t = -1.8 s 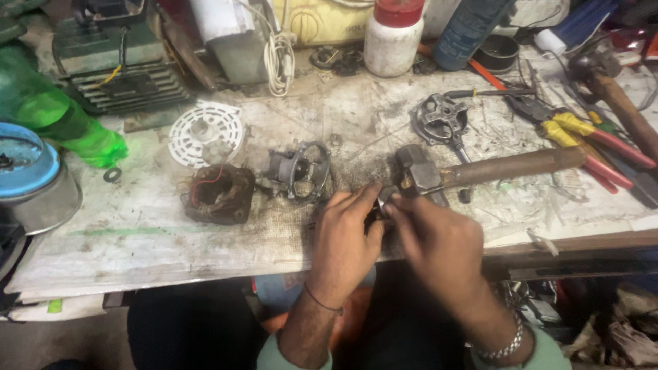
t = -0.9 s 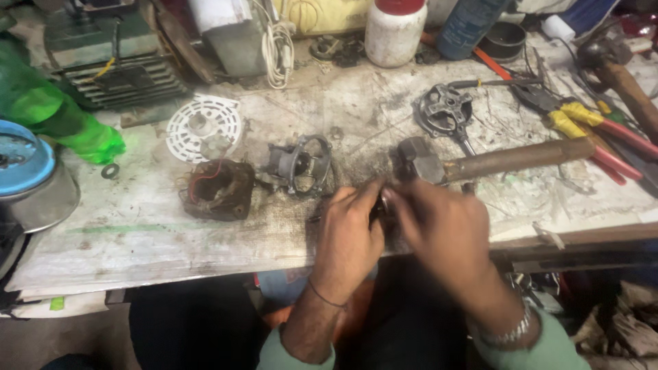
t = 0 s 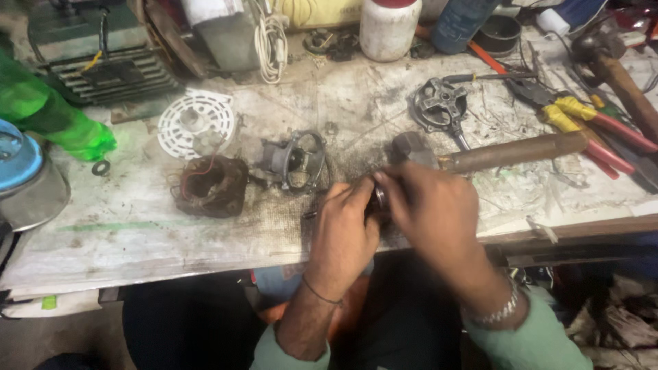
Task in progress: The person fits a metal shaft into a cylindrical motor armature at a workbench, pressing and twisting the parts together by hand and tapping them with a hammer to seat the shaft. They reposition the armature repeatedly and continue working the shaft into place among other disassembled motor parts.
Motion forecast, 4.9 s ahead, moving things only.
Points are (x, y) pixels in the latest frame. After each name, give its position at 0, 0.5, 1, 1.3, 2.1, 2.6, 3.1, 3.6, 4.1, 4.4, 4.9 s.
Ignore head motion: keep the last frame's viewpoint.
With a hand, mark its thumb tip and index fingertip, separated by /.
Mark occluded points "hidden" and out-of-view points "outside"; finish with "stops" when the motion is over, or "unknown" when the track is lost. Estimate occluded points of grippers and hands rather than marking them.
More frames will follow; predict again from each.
right hand: (382, 177)/(392, 175) (377, 172)/(388, 174) (383, 183)/(394, 181) (379, 169)/(391, 169) (378, 178)/(391, 179) (380, 185)/(390, 179) (389, 186)/(397, 180) (401, 204)/(406, 195) (388, 189)/(397, 185) stops

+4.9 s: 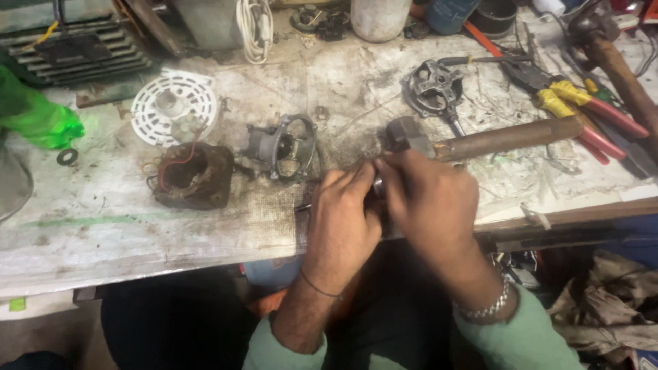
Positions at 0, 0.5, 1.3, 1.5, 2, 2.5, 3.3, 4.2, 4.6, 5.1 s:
small piece of sandpaper: (387, 172) (386, 172) (393, 180) (395, 182) (410, 184) (407, 186) (408, 187) (408, 187) (386, 171) (395, 181)
left hand: (367, 201)/(374, 166) (368, 203)/(378, 158) (364, 203)/(374, 159) (376, 205)/(377, 156) (389, 202)/(377, 155) (383, 194)/(376, 157) (382, 196)/(377, 160) (384, 202)/(375, 157) (381, 203)/(373, 156) (383, 200)/(378, 152)
right hand: (385, 173)/(392, 169) (383, 178)/(392, 172) (390, 179)/(395, 173) (402, 192)/(408, 181) (415, 193)/(423, 183) (414, 193)/(421, 183) (414, 195)/(420, 182) (411, 196)/(419, 185) (396, 184)/(401, 173) (400, 187)/(405, 177)

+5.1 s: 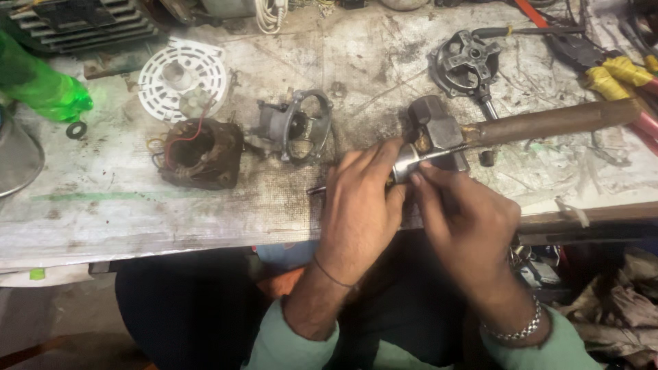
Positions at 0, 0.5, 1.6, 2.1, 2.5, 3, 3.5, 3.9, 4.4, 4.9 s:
small piece of sandpaper: (415, 168) hidden hidden (406, 156) hidden hidden hidden hidden hidden hidden
left hand: (401, 187)/(399, 135) (388, 186)/(396, 139) (387, 189)/(396, 144) (386, 192)/(396, 142) (388, 188)/(397, 146) (383, 185)/(396, 144) (379, 193)/(395, 146) (382, 194)/(393, 147) (380, 190)/(393, 141) (382, 186)/(400, 142)
right hand: (420, 173)/(426, 164) (407, 158)/(416, 149) (405, 150)/(414, 142) (404, 163)/(414, 151) (403, 161)/(413, 153) (406, 159)/(416, 152) (406, 163)/(413, 154) (408, 148)/(418, 144) (410, 156)/(417, 149) (410, 157)/(419, 154)

